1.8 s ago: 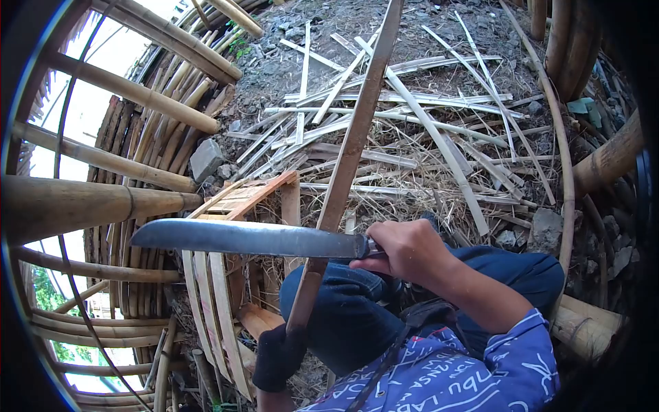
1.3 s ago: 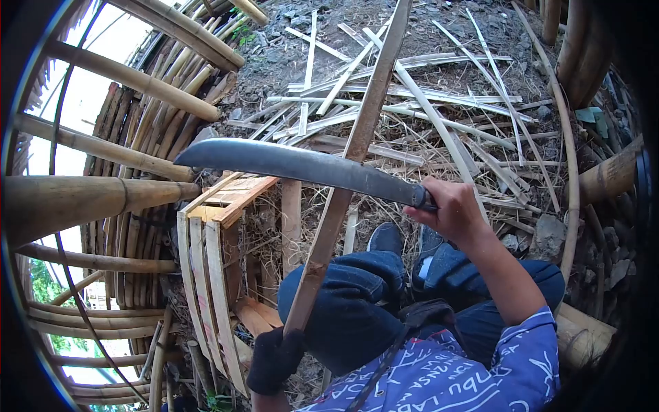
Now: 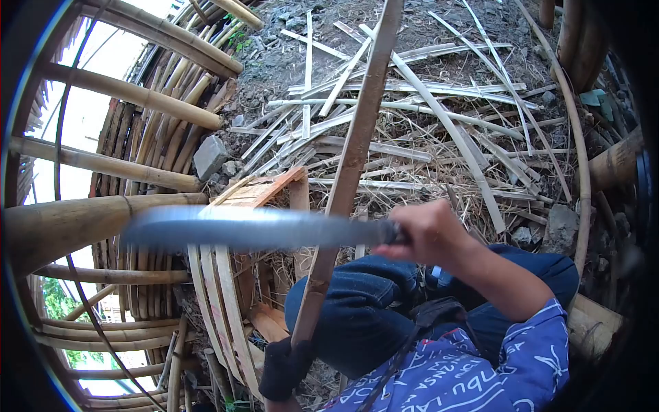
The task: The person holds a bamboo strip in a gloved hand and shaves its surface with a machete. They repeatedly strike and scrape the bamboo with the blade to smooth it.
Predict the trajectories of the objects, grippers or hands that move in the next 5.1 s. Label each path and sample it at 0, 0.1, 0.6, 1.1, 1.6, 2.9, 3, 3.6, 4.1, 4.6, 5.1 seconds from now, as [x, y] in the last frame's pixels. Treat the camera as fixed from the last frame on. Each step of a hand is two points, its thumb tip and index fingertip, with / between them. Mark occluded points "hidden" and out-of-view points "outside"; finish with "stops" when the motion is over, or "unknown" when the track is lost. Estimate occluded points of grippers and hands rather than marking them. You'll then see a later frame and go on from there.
long bamboo strip: [353, 160] [353, 163] [353, 154] [340, 149] [344, 156] [352, 163] [354, 159] [338, 198] [355, 216] [367, 231] [390, 206]
machete: [278, 229] [288, 239] [303, 196] [280, 188] [288, 236] [448, 156] [470, 170] [521, 176] [524, 206] stops
left hand: [305, 339]/[310, 348] [304, 338]/[309, 348] [305, 340]/[308, 348] [303, 339]/[306, 346] [306, 340]/[310, 347] [306, 336]/[304, 346] [308, 334]/[301, 345] [315, 340]/[291, 341] [313, 331]/[288, 331] [315, 330]/[288, 331] [318, 330]/[289, 332]
right hand: [377, 237]/[405, 219] [380, 231]/[406, 214] [387, 206]/[415, 189] [381, 218]/[409, 200] [380, 226]/[402, 205] [480, 224]/[491, 228] [490, 239]/[495, 247] [509, 214]/[503, 232] [516, 214]/[514, 228] [510, 215]/[509, 228] [505, 222]/[507, 230]

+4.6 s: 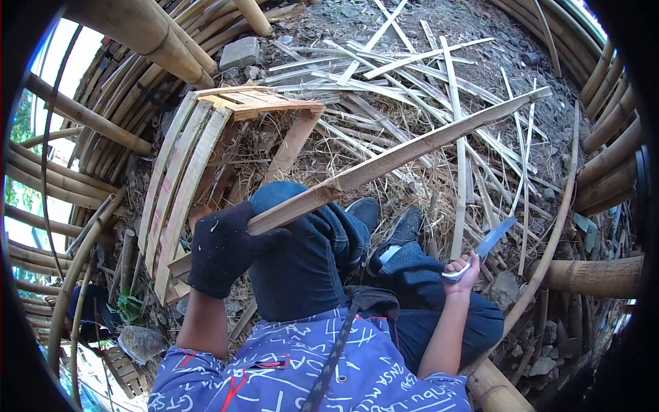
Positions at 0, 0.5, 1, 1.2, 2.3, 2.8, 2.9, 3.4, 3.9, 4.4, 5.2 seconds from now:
long bamboo strip: [383, 165] [407, 160] [437, 152] [437, 152] [432, 152] [433, 147] [422, 148] [425, 161] [398, 164] [407, 165] [400, 174]
machete: [487, 244] [490, 242] [491, 243] [493, 243] [525, 216] [328, 140] [329, 138] [375, 117] [359, 133] [482, 132] [325, 153]
left hand: [281, 233]/[252, 221] [283, 235]/[253, 223] [284, 234]/[258, 223] [278, 232]/[255, 218] [271, 231]/[259, 216] [278, 232]/[258, 219] [278, 231]/[256, 220] [289, 240]/[263, 226] [286, 246]/[256, 233] [290, 244]/[259, 234] [285, 248]/[265, 235]
right hand: [475, 247]/[468, 256] [468, 249]/[465, 257] [464, 251]/[465, 258] [464, 251]/[465, 258] [463, 248]/[464, 255] [388, 226]/[406, 218] [391, 219]/[410, 214] [415, 221]/[423, 225] [404, 211]/[425, 212] [473, 193]/[468, 204] [388, 217]/[416, 215]

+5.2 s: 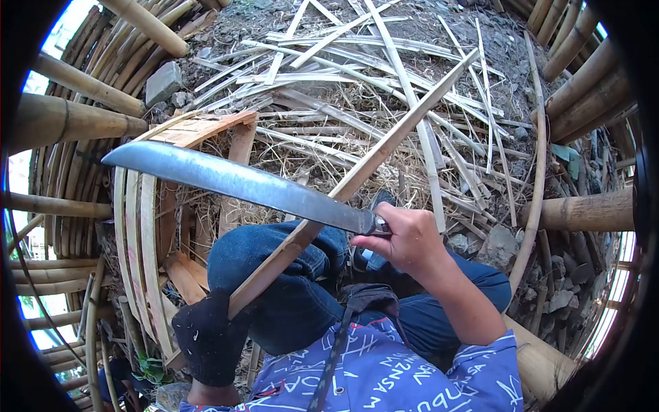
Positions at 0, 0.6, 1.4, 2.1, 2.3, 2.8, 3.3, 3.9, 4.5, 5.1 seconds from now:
long bamboo strip: [352, 182] [362, 177] [371, 204] [347, 165] [341, 164] [352, 166] [381, 112] [373, 168] [384, 177] [369, 184]
machete: [257, 188] [414, 94] [406, 108] [263, 197] [274, 180] [405, 81] [418, 71] [435, 90] [227, 214] [255, 250]
left hand: [252, 306]/[227, 302] [248, 307]/[223, 302] [248, 311]/[229, 312] [244, 316]/[233, 319] [242, 318]/[231, 319] [241, 319]/[227, 320] [244, 330]/[235, 311] [266, 353]/[267, 347] [268, 324]/[266, 325] [263, 327]/[259, 321]
right hand: [351, 241]/[384, 223] [434, 172]/[438, 191] [427, 185]/[433, 204] [360, 243]/[393, 224] [369, 228]/[401, 207] [441, 158]/[448, 164] [376, 197]/[374, 186] [315, 263]/[331, 273] [344, 300]/[367, 272] [366, 278]/[403, 253]

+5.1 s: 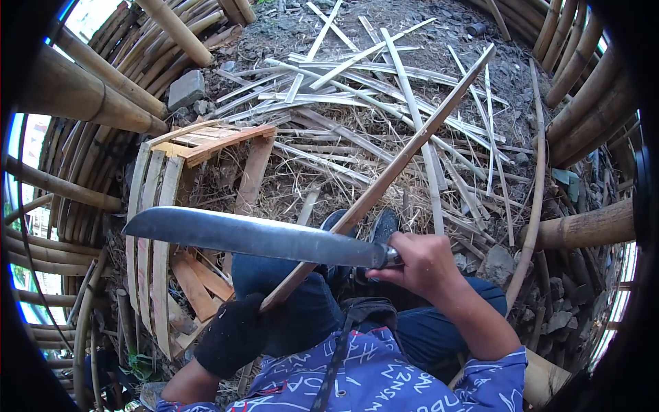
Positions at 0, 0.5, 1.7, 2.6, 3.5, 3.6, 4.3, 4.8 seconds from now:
long bamboo strip: [376, 192] [386, 174] [378, 168] [384, 152] [366, 167] [373, 173] [369, 154] [362, 137]
machete: [273, 239] [375, 138] [338, 206] [273, 228] [316, 188] [319, 219] [374, 112] [331, 148]
right hand: [369, 270]/[402, 251] [422, 222]/[434, 227] [420, 230]/[449, 216] [384, 264]/[391, 247] [422, 213]/[430, 211] [422, 212]/[433, 212] [445, 184]/[453, 187] [431, 178]/[438, 178]

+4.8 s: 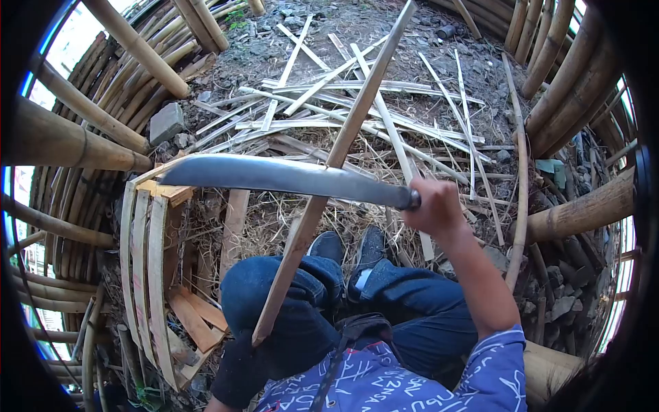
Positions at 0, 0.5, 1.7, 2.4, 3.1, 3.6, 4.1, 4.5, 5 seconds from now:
long bamboo strip: [334, 165] [347, 184] [320, 179] [306, 180] [293, 172] [280, 173] [276, 172] [285, 174] [269, 180]
machete: [304, 179] [298, 214] [245, 283] [254, 270] [235, 236] [224, 233] [248, 162] [208, 275] [243, 135]
left hand: [267, 349]/[269, 340] [265, 348]/[268, 344] [267, 331]/[270, 336] [260, 324]/[265, 346] [255, 323]/[261, 349] [250, 322]/[251, 346] [245, 321]/[248, 347] [245, 323]/[252, 345] [236, 321]/[243, 347]
right hand: [406, 197]/[413, 196] [408, 197]/[415, 195] [326, 270]/[357, 239] [328, 245]/[357, 208] [319, 249]/[342, 228] [307, 242]/[334, 225] [315, 223]/[337, 210] [305, 268]/[327, 243] [318, 209]/[337, 199]

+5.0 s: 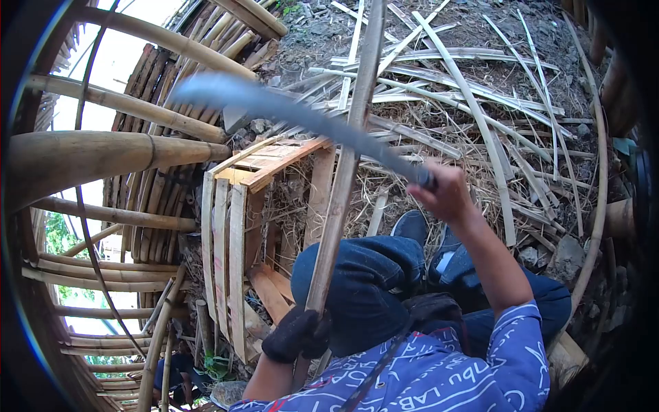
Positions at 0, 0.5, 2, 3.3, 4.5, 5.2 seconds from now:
long bamboo strip: [347, 165] [362, 168] [355, 169] [337, 168] [338, 164] [341, 169]
machete: [314, 122] [303, 248] [301, 215] [281, 195] [501, 185] [495, 195]
left hand: [309, 307]/[312, 332] [326, 315]/[330, 326] [326, 309]/[326, 327] [301, 304]/[308, 329] [295, 303]/[310, 317] [300, 304]/[317, 320]
right hand: [398, 194]/[418, 183] [391, 230]/[419, 201] [382, 233]/[405, 211] [367, 234]/[384, 217] [508, 233]/[514, 237] [508, 292]/[527, 272]

